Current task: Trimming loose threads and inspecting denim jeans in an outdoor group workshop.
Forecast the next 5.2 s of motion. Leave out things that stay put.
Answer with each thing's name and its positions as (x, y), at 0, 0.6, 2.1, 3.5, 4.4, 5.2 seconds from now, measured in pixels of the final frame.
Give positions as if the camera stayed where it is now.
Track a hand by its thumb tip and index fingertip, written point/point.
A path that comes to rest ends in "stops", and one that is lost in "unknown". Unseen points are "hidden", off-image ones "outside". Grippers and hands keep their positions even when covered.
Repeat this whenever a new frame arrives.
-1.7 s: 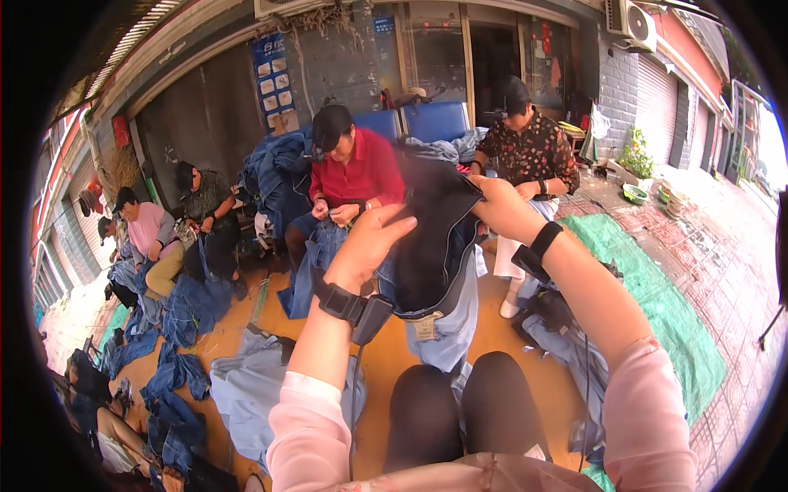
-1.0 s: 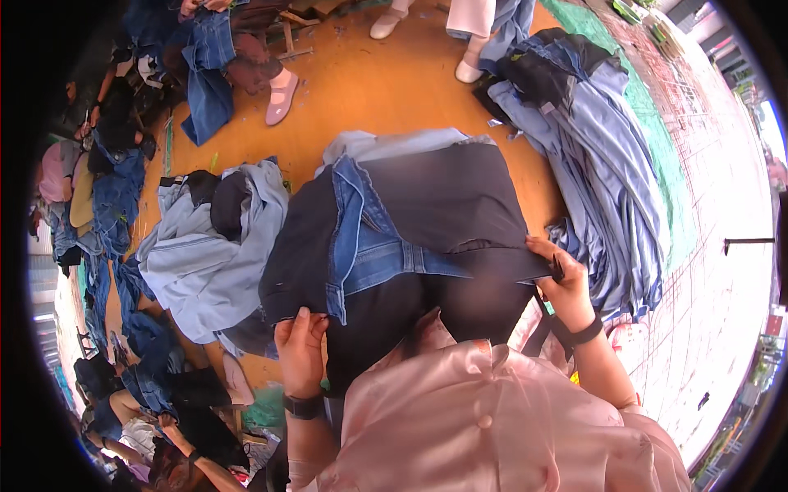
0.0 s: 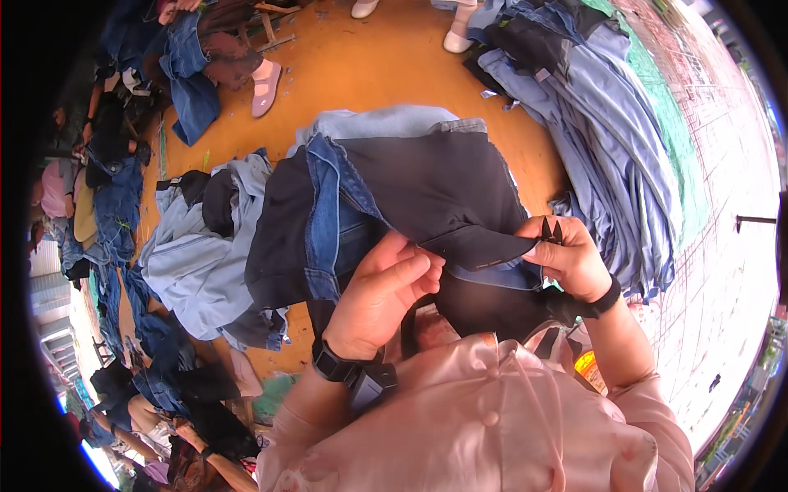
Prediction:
blue jeans with black lining: (394, 197) (415, 191) (396, 198) (419, 188) (387, 187) (376, 192)
black thread snips: (552, 234) (539, 263) (489, 271) (471, 316) (481, 280) (444, 258)
left hand: (416, 260)/(431, 232) (438, 254)/(449, 261) (409, 256)/(424, 271) (357, 254)/(357, 261) (383, 254)/(390, 250) (391, 260)/(393, 252)
right hand: (523, 250)/(517, 247) (511, 272)/(505, 251) (482, 288)/(483, 265) (470, 330)/(472, 304) (470, 297)/(477, 258) (441, 273)/(438, 239)

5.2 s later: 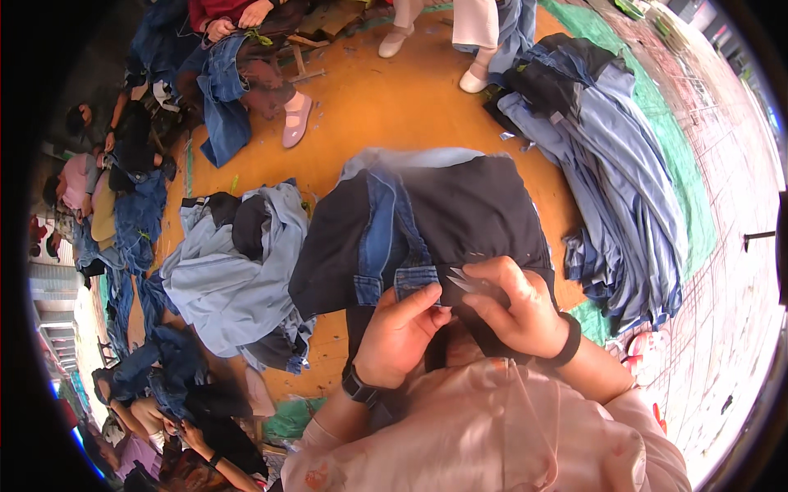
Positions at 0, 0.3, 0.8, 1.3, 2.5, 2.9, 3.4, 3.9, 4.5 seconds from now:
blue jeans with black lining: (421, 228) (415, 229) (413, 231) (416, 224) (447, 239) (436, 236) stops
black thread snips: (478, 287) (488, 281) (495, 267) (550, 237) (544, 195) (551, 220) (538, 220) (546, 232) (557, 222)
left hand: (431, 288)/(434, 280) (438, 283)/(442, 277) (443, 288)/(442, 287) (425, 285)/(428, 243) (395, 215)/(378, 226) (395, 219)/(371, 233) (414, 244)/(406, 239) (374, 220)/(362, 225) (338, 184)/(336, 194)
right hand: (474, 300)/(474, 270) (481, 289)/(481, 266) (481, 290)/(479, 244) (530, 250)/(528, 235) (526, 217)/(517, 208) (532, 232)/(525, 226) (521, 228)/(515, 224) (529, 237)/(530, 244) (544, 228)/(540, 235)

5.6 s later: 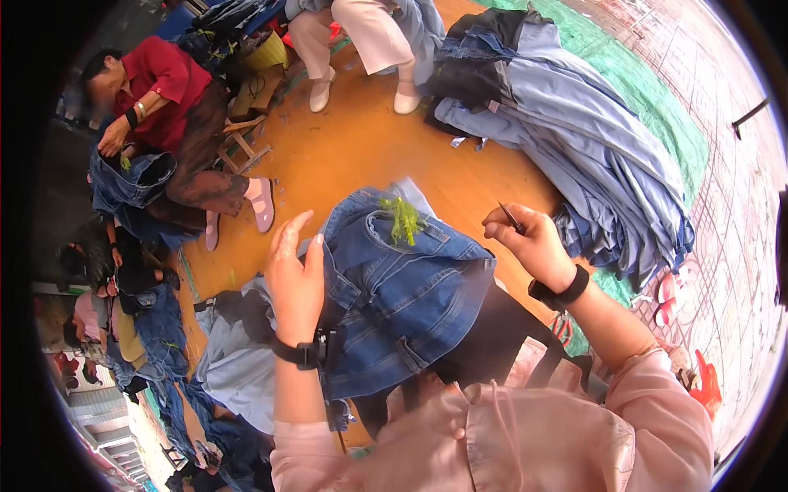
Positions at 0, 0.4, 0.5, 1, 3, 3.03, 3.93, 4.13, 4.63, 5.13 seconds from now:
blue jeans with black lining: (394, 285) (379, 278) (376, 277) (383, 281) (351, 276) (351, 276) (371, 290) (360, 287) (341, 280) (344, 278)
black thread snips: (512, 220) (466, 199) (468, 191) (504, 225) (422, 220) (422, 220) (413, 291) (410, 308) (405, 300) (408, 302)
left hand: (323, 241)/(313, 219) (414, 313)/(419, 299) (407, 318)/(412, 306) (402, 339)/(411, 331) (383, 319)/(370, 299) (383, 319)/(369, 298) (349, 291)/(358, 286) (350, 299)/(358, 301) (349, 296)/(365, 299) (362, 295)/(376, 297)
right hand: (489, 231)/(486, 227) (443, 221)/(441, 206) (446, 210)/(447, 208) (487, 240)/(487, 235) (400, 232)/(400, 229) (400, 233)/(401, 230) (451, 340)/(441, 332) (420, 308)/(387, 285) (418, 315)/(389, 284) (422, 315)/(398, 289)

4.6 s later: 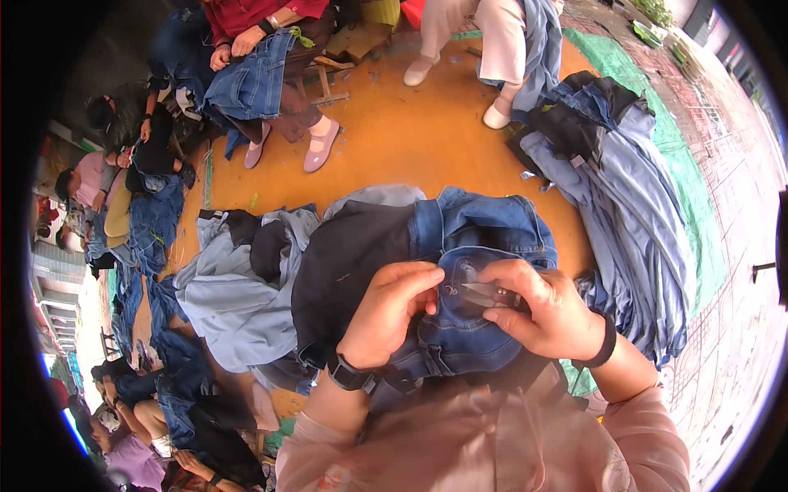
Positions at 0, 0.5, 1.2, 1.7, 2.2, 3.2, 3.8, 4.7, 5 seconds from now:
blue jeans with black lining: (425, 252) (426, 252) (426, 251) (424, 251) (431, 255) (431, 269) (441, 264) (387, 288) (407, 275)
black thread snips: (492, 295) (488, 299) (492, 296) (495, 291) (528, 275) (560, 250) (578, 244) (543, 306) (559, 301)
left hand: (436, 271)/(447, 280) (447, 275)/(454, 283) (451, 271)/(457, 281) (449, 270)/(455, 280) (445, 280)/(442, 297) (513, 309)/(525, 288) (509, 297)/(528, 285) (467, 320)/(477, 295) (510, 346)/(520, 296)
right hand: (493, 313)/(488, 276) (492, 315)/(489, 283) (484, 313)/(483, 284) (487, 306)/(487, 279) (518, 295)/(518, 263) (543, 260)/(543, 253) (560, 252)/(564, 259) (531, 316)/(524, 309) (543, 336)/(532, 323)

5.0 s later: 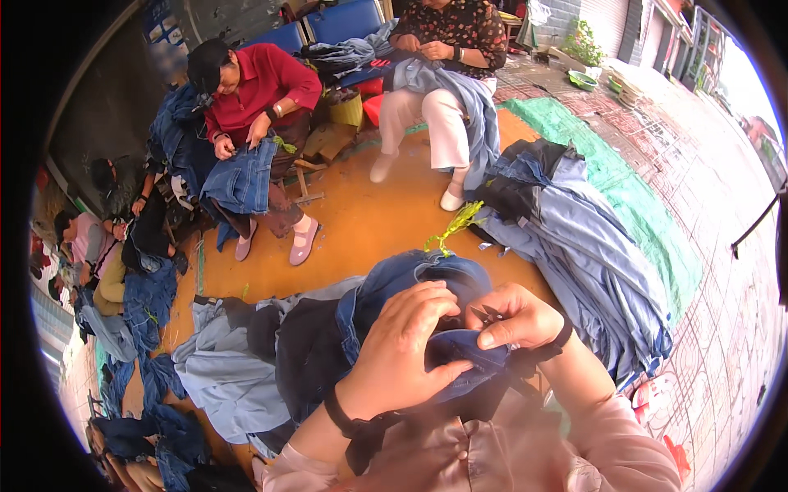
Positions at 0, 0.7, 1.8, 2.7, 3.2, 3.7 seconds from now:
blue jeans with black lining: (376, 314) (392, 315) (404, 341) (407, 330) stops
black thread snips: (488, 316) (439, 306) (455, 326) (437, 351) stops
left hand: (461, 358)/(453, 315) (400, 293)/(394, 278) (402, 374)/(397, 369) (413, 356)/(416, 345) (418, 356)/(419, 345) (423, 355)/(423, 345)
right hand: (480, 342)/(473, 338) (413, 304)/(426, 302) (439, 337)/(431, 319) (443, 362)/(440, 344) (446, 358)/(439, 343) (449, 356)/(442, 340)

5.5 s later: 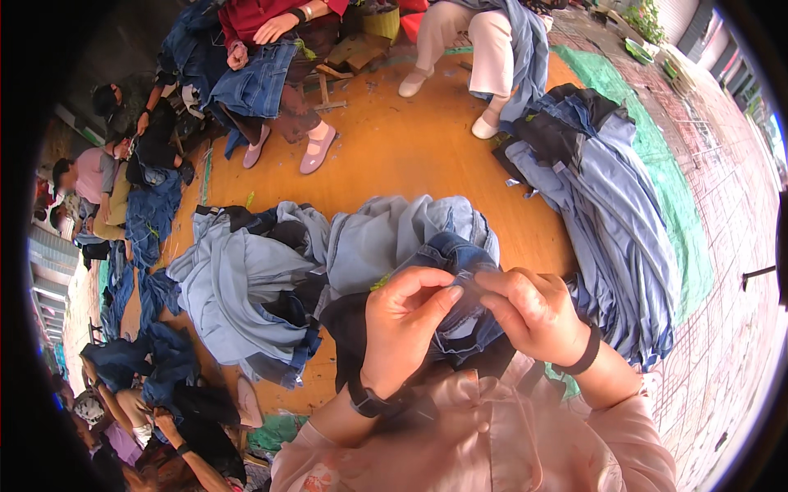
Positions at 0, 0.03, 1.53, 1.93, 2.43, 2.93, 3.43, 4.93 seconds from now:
black thread snips: (480, 289) (480, 289) (513, 279) (492, 300) (501, 280) (478, 291) (496, 295) (480, 298)
left hand: (456, 291)/(455, 283) (456, 291)/(455, 284) (457, 290)/(457, 282) (427, 278)/(425, 267) (425, 278)/(424, 269) (446, 297)/(446, 277) (430, 282)/(429, 273) (432, 297)/(435, 291)
right hand: (489, 300)/(487, 279) (489, 300)/(488, 279) (502, 287)/(502, 264) (482, 309)/(485, 285) (487, 285)/(484, 267) (474, 308)/(479, 282) (489, 304)/(493, 280) (478, 311)/(480, 288)

